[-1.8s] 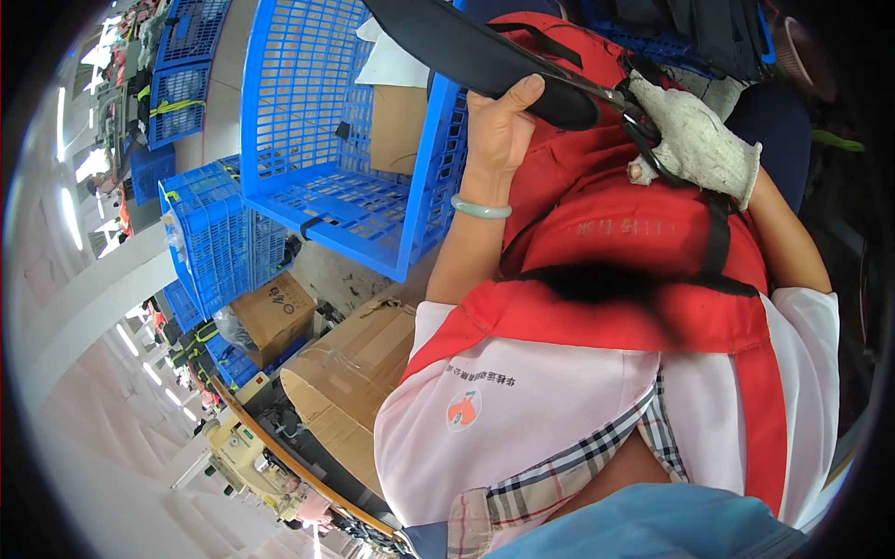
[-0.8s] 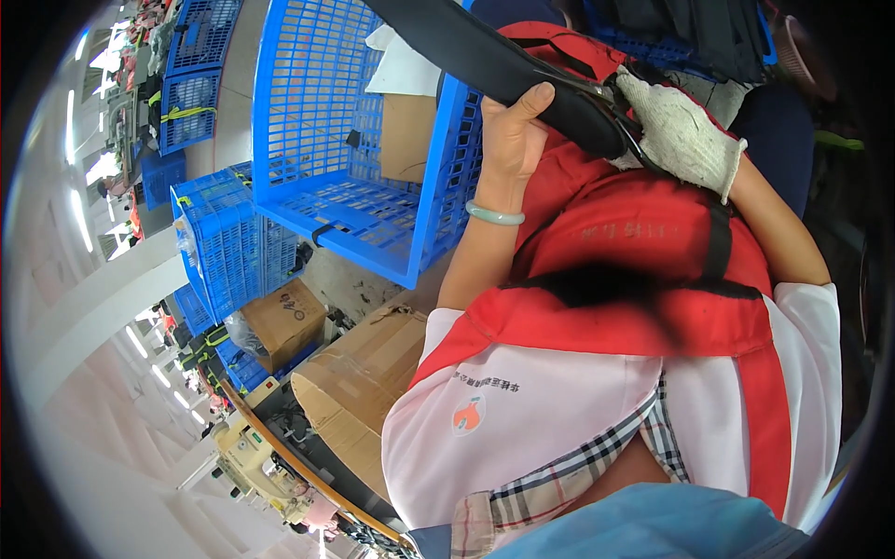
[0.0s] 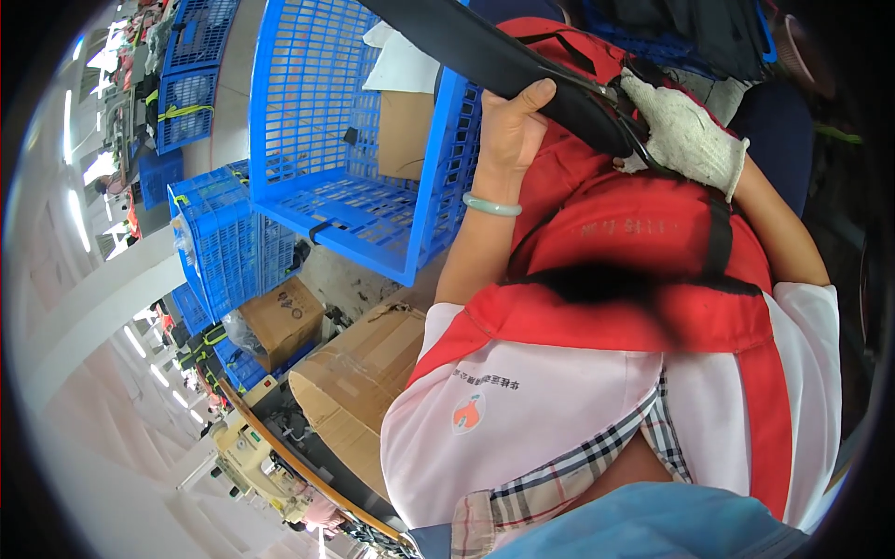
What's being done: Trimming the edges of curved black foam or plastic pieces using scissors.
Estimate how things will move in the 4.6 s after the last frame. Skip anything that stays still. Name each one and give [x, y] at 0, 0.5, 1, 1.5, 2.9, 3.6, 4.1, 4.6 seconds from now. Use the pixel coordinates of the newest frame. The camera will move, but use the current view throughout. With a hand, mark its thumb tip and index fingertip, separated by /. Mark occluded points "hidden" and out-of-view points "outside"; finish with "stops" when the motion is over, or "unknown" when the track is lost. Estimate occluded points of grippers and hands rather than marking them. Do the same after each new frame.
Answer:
black-handled metal scissors: [613, 98] [619, 104] [614, 106] [619, 106] [595, 87] [597, 80] [599, 83] [606, 80]
curved black padded strap: [447, 31] [454, 46] [443, 41] [447, 44] [456, 40] [462, 38] [471, 52] [484, 62]
left hand: [551, 85]/[530, 58] [507, 75]/[506, 56] [524, 87]/[509, 60] [539, 93]/[522, 64] [540, 80]/[523, 56] [536, 73]/[515, 46] [511, 87]/[504, 67] [530, 83]/[505, 57]
right hand: [626, 159]/[620, 78] [643, 169]/[633, 101] [628, 169]/[624, 109] [637, 168]/[626, 94] [617, 117]/[608, 68] [610, 105]/[610, 66] [609, 105]/[608, 65] [622, 104]/[613, 62]

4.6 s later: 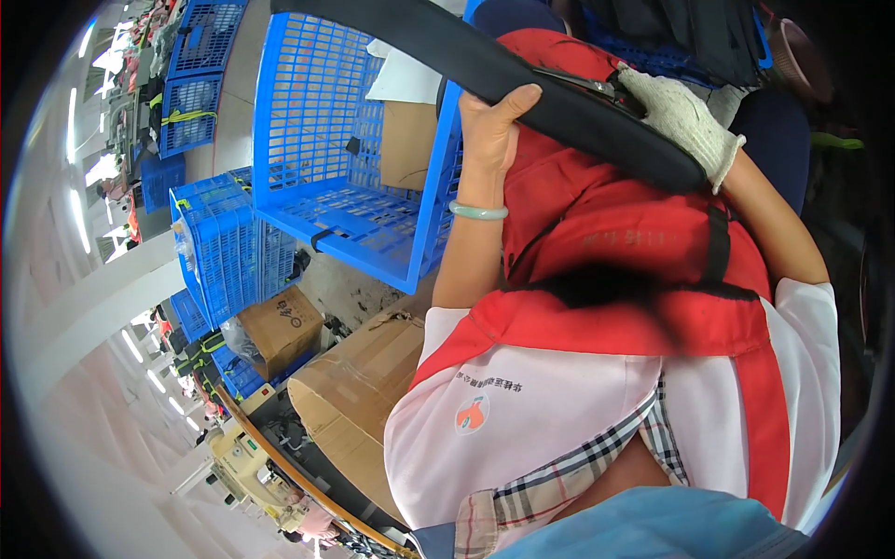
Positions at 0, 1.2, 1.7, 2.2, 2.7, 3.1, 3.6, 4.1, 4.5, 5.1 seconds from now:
black-handled metal scissors: [608, 89] [599, 91] [595, 95] [592, 92] [599, 92] [597, 96] [636, 113] hidden outside outside
curved black padded strap: [492, 70] [514, 79] [520, 86] [525, 83] [544, 97] [549, 100] [540, 71] outside outside outside
left hand: [536, 92]/[512, 66] [543, 91]/[523, 68] [535, 90]/[519, 69] [539, 89]/[524, 67] [544, 91]/[528, 65] [546, 93]/[531, 69] [497, 63]/[497, 47] [654, 130]/[657, 112] [650, 122]/[657, 112] [648, 117]/[656, 108]
right hand: [623, 113]/[615, 72] [621, 117]/[613, 82] [621, 116]/[610, 75] [614, 115]/[607, 78] [633, 117]/[613, 81] [620, 121]/[610, 103] [630, 94]/[612, 113] unknown

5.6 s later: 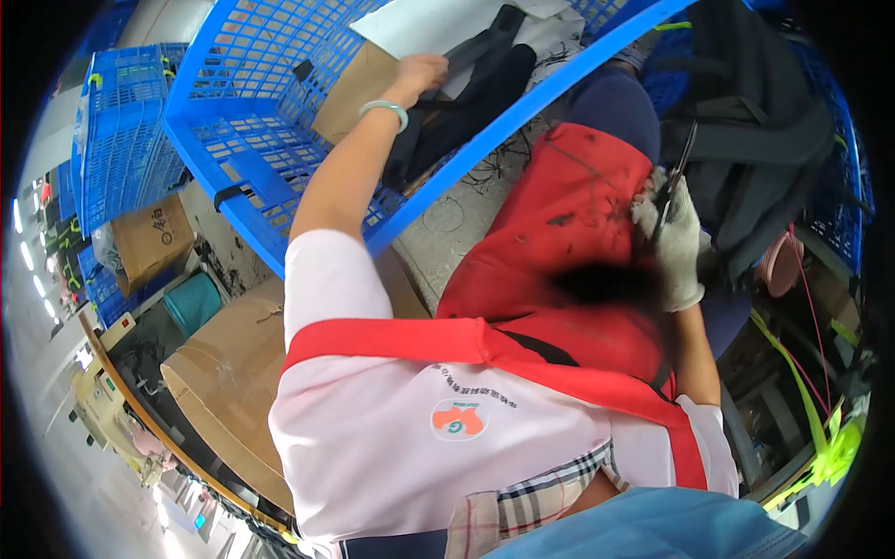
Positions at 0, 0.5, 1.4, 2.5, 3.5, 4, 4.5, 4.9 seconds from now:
black-handled metal scissors: [675, 179] [696, 204] [645, 245] [632, 276] [720, 255] [703, 261] [676, 274] [676, 293]
curved black padded strap: hidden [453, 95] [614, 133] [607, 176] [560, 336] [547, 349] [537, 365] [531, 366]
left hand: [443, 67]/[443, 64] [466, 141]/[457, 127] [571, 181]/[590, 156] [634, 143]/[630, 84] [659, 303]/[661, 272] [670, 277]/[681, 256] [673, 278]/[677, 258] [672, 287]/[677, 268]
right hand: [653, 196]/[660, 177] [685, 207]/[672, 189] [606, 268]/[621, 237] [613, 288]/[613, 279] [691, 270]/[677, 245] [681, 291]/[673, 259] [631, 317]/[682, 284] [651, 322]/[684, 291]

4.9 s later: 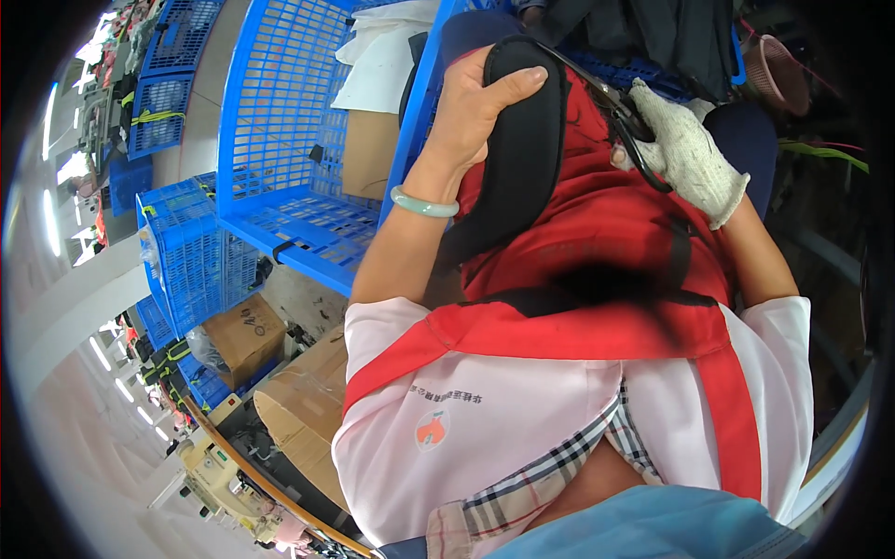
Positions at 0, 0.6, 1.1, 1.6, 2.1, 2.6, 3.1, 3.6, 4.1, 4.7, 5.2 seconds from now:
black-handled metal scissors: [614, 106] [645, 109] [684, 107] [693, 89] [681, 68] [576, 95] [593, 40] [694, 17] [614, 57] [590, 115] [598, 125]
curved black padded strap: [492, 224] [506, 216] [517, 218] [523, 221] [515, 217] [502, 218] [506, 220] [427, 16] [410, 41] [390, 48] [413, 48]
left hand: [543, 78]/[542, 67] [577, 100]/[579, 82] [613, 121]/[619, 100] [637, 139]/[646, 114] [601, 109]/[606, 88] [502, 48]/[508, 39] [527, 36]/[537, 28] [603, 115]/[593, 73] [540, 76]/[512, 35] [500, 82]/[480, 53] [516, 100]/[496, 65]
right hand: [613, 145]/[627, 103] [647, 150]/[654, 110] [684, 148]/[682, 87] [706, 137]/[690, 50] [681, 108]/[680, 55] [570, 152]/[597, 104] [575, 90]/[583, 88] [633, 51]/[621, 43] [566, 96]/[572, 71] [590, 182]/[605, 123] [599, 150]/[611, 147]

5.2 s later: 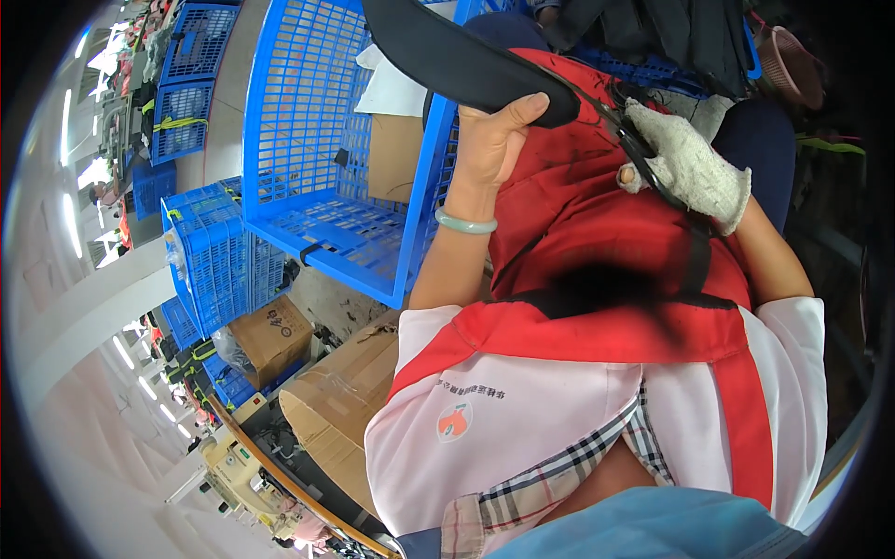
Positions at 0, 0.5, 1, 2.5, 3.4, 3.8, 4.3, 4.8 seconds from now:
black-handled metal scissors: [618, 124] [607, 116] [609, 120] [599, 120] [590, 109] [590, 108] [596, 106] [591, 98]
curved black padded strap: [431, 53] [449, 58] [441, 53] [447, 58] [464, 56] [470, 58] [484, 65] [505, 64]
left hand: [536, 102]/[514, 67] [537, 104]/[520, 70] [548, 114]/[527, 77] [520, 97]/[506, 71] [531, 99]/[513, 70] [526, 96]/[509, 69] [508, 83]/[501, 60] [553, 101]/[542, 72]
right hand: [620, 150]/[632, 146] [611, 180]/[625, 128] [619, 194]/[626, 119] [614, 182]/[613, 110] [598, 137]/[606, 101] [601, 140]/[606, 99] [603, 137]/[606, 102] [602, 125]/[608, 94]

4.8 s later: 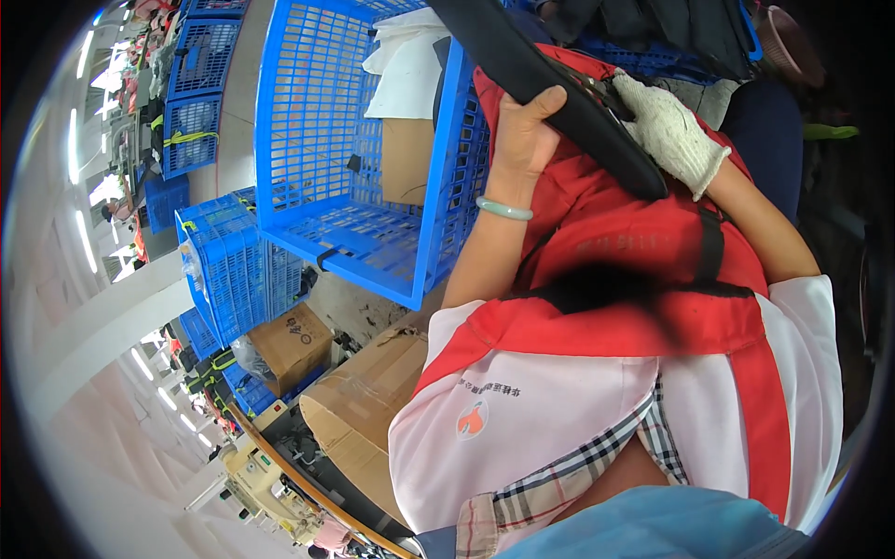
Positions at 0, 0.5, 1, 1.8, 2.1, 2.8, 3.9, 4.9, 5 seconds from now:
black-handled metal scissors: [598, 89] [591, 136] [598, 76] [582, 87] [578, 86] [618, 106] hidden outside outside
curved black padded strap: [510, 59] [495, 78] [441, 74] [488, 75] [493, 77] [574, 50] outside hidden hidden
curved black padded strap: hidden hidden hidden hidden hidden hidden hidden [438, 112] [448, 130]
left hand: [561, 93]/[547, 65] [462, 73]/[471, 70] [460, 82]/[457, 59] [512, 86]/[497, 62] [516, 87]/[499, 64] [527, 35]/[535, 21] outside [450, 135]/[450, 133] [473, 155]/[469, 154]
right hand: [611, 115]/[614, 84] [609, 162]/[599, 142] [602, 99]/[601, 103] [611, 123]/[599, 73] [603, 118]/[594, 75] [591, 109]/[587, 91] unknown

